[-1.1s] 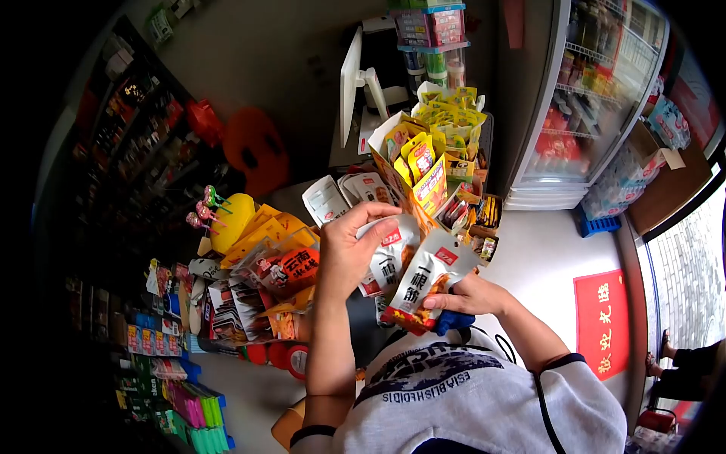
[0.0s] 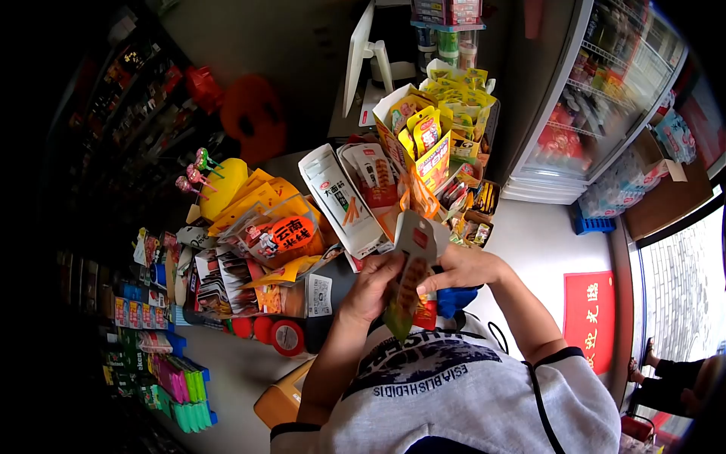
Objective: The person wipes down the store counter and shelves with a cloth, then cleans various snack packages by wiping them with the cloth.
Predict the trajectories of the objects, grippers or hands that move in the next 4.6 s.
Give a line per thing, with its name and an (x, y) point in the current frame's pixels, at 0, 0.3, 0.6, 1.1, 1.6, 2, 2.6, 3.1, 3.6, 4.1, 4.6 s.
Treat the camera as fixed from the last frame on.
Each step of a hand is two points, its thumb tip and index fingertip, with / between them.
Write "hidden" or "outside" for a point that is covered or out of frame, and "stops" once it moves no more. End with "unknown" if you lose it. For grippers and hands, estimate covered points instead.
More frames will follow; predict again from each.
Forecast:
bunch of white snack packets with green and red ends: (411, 272) (391, 258) (409, 287) (377, 243) (394, 267) (342, 241) (360, 171) (367, 169) (361, 165) (359, 166) (372, 185)
dark blue cloth: (456, 300) (467, 264) (398, 226) (401, 295) (373, 236) (395, 312) (422, 302) (434, 297) (427, 296) stops
left hand: (392, 256)/(409, 250) (376, 245)/(391, 237) (385, 253)/(403, 246) (350, 233)/(373, 225) (363, 254)/(381, 238) (308, 231)/(328, 213) (343, 159)/(349, 158) (353, 161)/(355, 164) (345, 160)/(342, 156) (344, 159)/(338, 152) (360, 183)/(345, 175)
right hand: (419, 292)/(417, 273) (463, 250)/(455, 227) (401, 260)/(399, 222) (426, 322)/(407, 294) (391, 273)/(379, 242) (417, 317)/(399, 306) (434, 293)/(429, 284) (444, 290)/(439, 280) stops

